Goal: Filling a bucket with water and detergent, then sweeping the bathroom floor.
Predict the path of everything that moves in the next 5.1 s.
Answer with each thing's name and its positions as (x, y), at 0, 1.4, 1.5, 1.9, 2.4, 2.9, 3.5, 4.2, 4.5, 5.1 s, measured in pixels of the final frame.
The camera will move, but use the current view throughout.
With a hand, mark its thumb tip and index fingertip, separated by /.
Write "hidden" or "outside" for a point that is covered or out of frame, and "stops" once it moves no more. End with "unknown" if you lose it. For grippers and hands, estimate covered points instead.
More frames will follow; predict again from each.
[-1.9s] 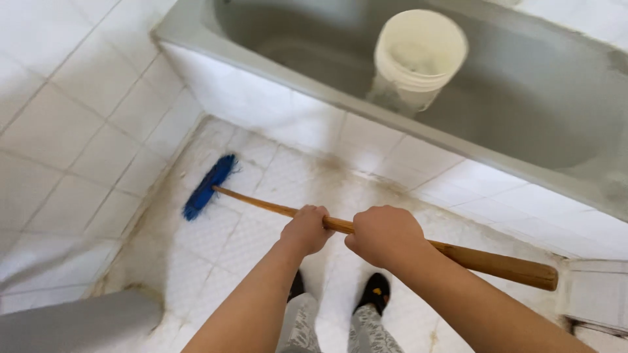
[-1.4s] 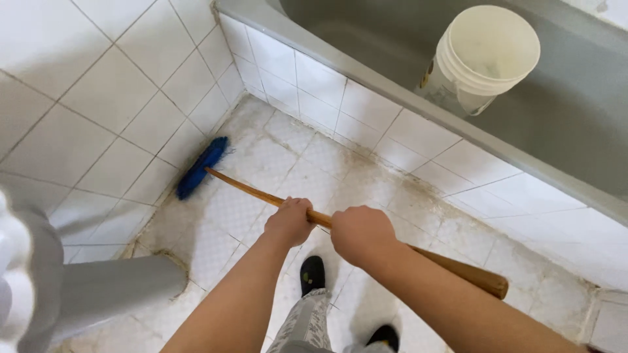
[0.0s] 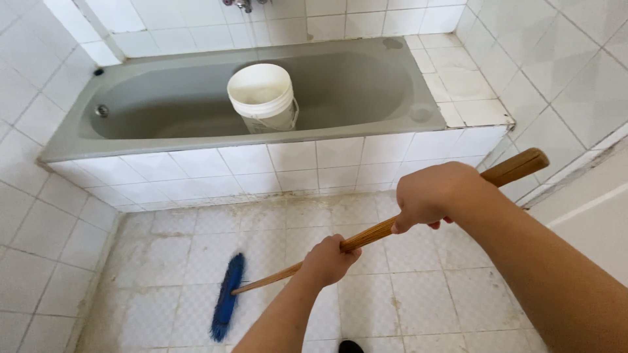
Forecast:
wooden broom with blue bristles: (289, 272) (99, 326) (101, 328) (155, 349) outside outside (264, 346) (197, 296) (250, 303) (428, 344)
left hand: (360, 251)/(345, 254) (176, 318)/(168, 309) (179, 320)/(170, 309) (234, 338)/(225, 329) outside outside outside/(317, 348) (260, 318)/(257, 297) (315, 330)/(312, 310) outside
right hand: (399, 236)/(431, 230) (174, 320)/(201, 312) (178, 324)/(207, 315) outside/(274, 349) outside outside outside (262, 348)/(283, 341) outside outside

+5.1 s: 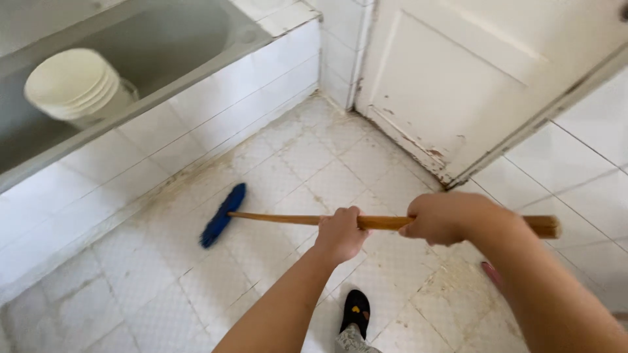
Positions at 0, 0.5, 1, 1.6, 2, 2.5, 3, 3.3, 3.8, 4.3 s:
wooden broom with blue bristles: (304, 220) (352, 208) (255, 216) (168, 223) (163, 224) (230, 210) (359, 189) (414, 188) (384, 153) (336, 138)
left hand: (370, 229)/(360, 221) (416, 224)/(402, 216) (313, 226)/(300, 222) (239, 229)/(230, 226) (233, 237)/(222, 231) (293, 223)/(283, 203) (408, 225)/(406, 211) (460, 224)/(457, 200) (417, 193)/(412, 184) (371, 178)/(364, 170)
right hand: (402, 234)/(422, 239) (450, 227)/(474, 230) (324, 232)/(348, 230) (236, 227)/(259, 226) (244, 246)/(263, 235) (317, 230)/(333, 218) (470, 250)/(486, 251) (566, 256)/(571, 262) (485, 209)/(497, 216) (414, 176)/(429, 183)

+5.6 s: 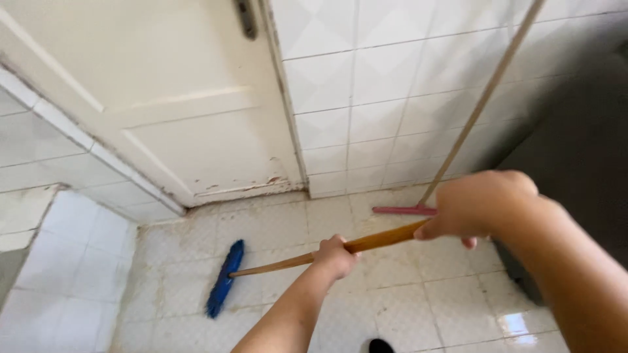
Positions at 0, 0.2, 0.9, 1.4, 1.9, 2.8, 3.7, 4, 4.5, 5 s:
wooden broom with blue bristles: (296, 261) (312, 254) (235, 241) (173, 225) (166, 223) (332, 268) (509, 185) (401, 239) (345, 330) outside
left hand: (361, 253)/(348, 246) (373, 243)/(363, 239) (281, 244)/(279, 242) (230, 230)/(220, 223) (230, 227)/(222, 216) (400, 297)/(400, 277) (571, 247)/(562, 225) (441, 287)/(442, 274) outside outside
right hand: (419, 244)/(463, 247) (445, 231)/(481, 233) (325, 252)/(342, 244) (241, 223)/(259, 217) (231, 211)/(247, 206) (451, 337)/(487, 351) outside outside outside outside

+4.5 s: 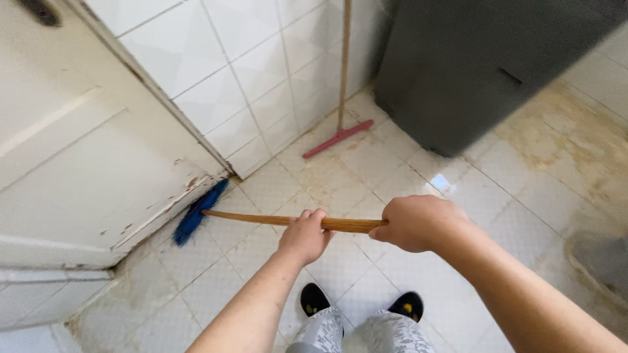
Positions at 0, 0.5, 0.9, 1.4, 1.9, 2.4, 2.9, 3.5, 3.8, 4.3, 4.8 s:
wooden broom with blue bristles: (270, 220) (295, 262) (361, 309) outside outside (392, 307) (372, 278) (433, 343) outside outside outside
left hand: (332, 234)/(325, 221) (354, 283)/(345, 269) (423, 335)/(414, 313) outside outside (416, 332)/(416, 320) (401, 313)/(400, 298) outside outside outside outside
right hand: (373, 236)/(394, 238) (406, 319)/(420, 317) outside outside outside outside outside outside outside outside outside

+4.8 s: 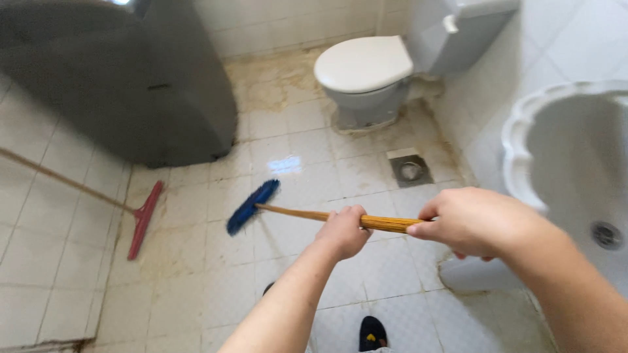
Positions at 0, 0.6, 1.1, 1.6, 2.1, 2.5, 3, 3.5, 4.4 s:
wooden broom with blue bristles: (309, 215) (185, 193) (180, 193) (222, 202) (300, 259) (320, 277) (297, 213) (242, 169) (281, 237)
left hand: (369, 231)/(363, 222) (230, 219)/(230, 204) (229, 222)/(226, 205) (277, 233)/(270, 216) (368, 293)/(349, 274) (393, 315)/(379, 295) (357, 258)/(351, 241) (279, 213)/(281, 194) (335, 290)/(336, 269)
right hand: (413, 231)/(423, 232) (227, 219)/(243, 220) (223, 218)/(237, 220) (275, 232)/(288, 234) (395, 316)/(408, 316) (437, 352)/(451, 352) (380, 272)/(399, 286) (280, 218)/(296, 228) (345, 310)/(365, 326)

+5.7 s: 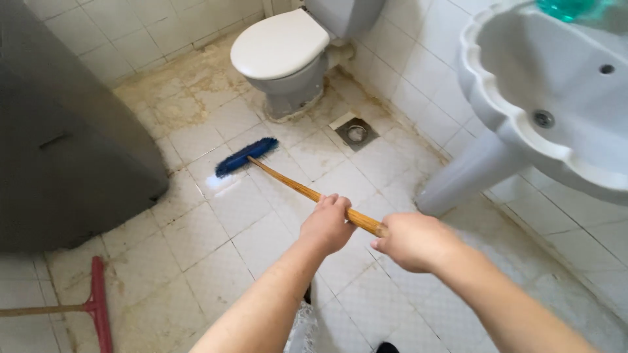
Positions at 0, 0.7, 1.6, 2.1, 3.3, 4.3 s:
wooden broom with blue bristles: (302, 189) (252, 142) (330, 272) outside (306, 165) (273, 307)
left hand: (354, 226)/(347, 207) (295, 187)/(290, 165) (391, 335)/(377, 307) outside (320, 228)/(327, 198) outside
right hand: (373, 245)/(392, 248) (294, 190)/(305, 194) outside outside (320, 227)/(320, 243) outside

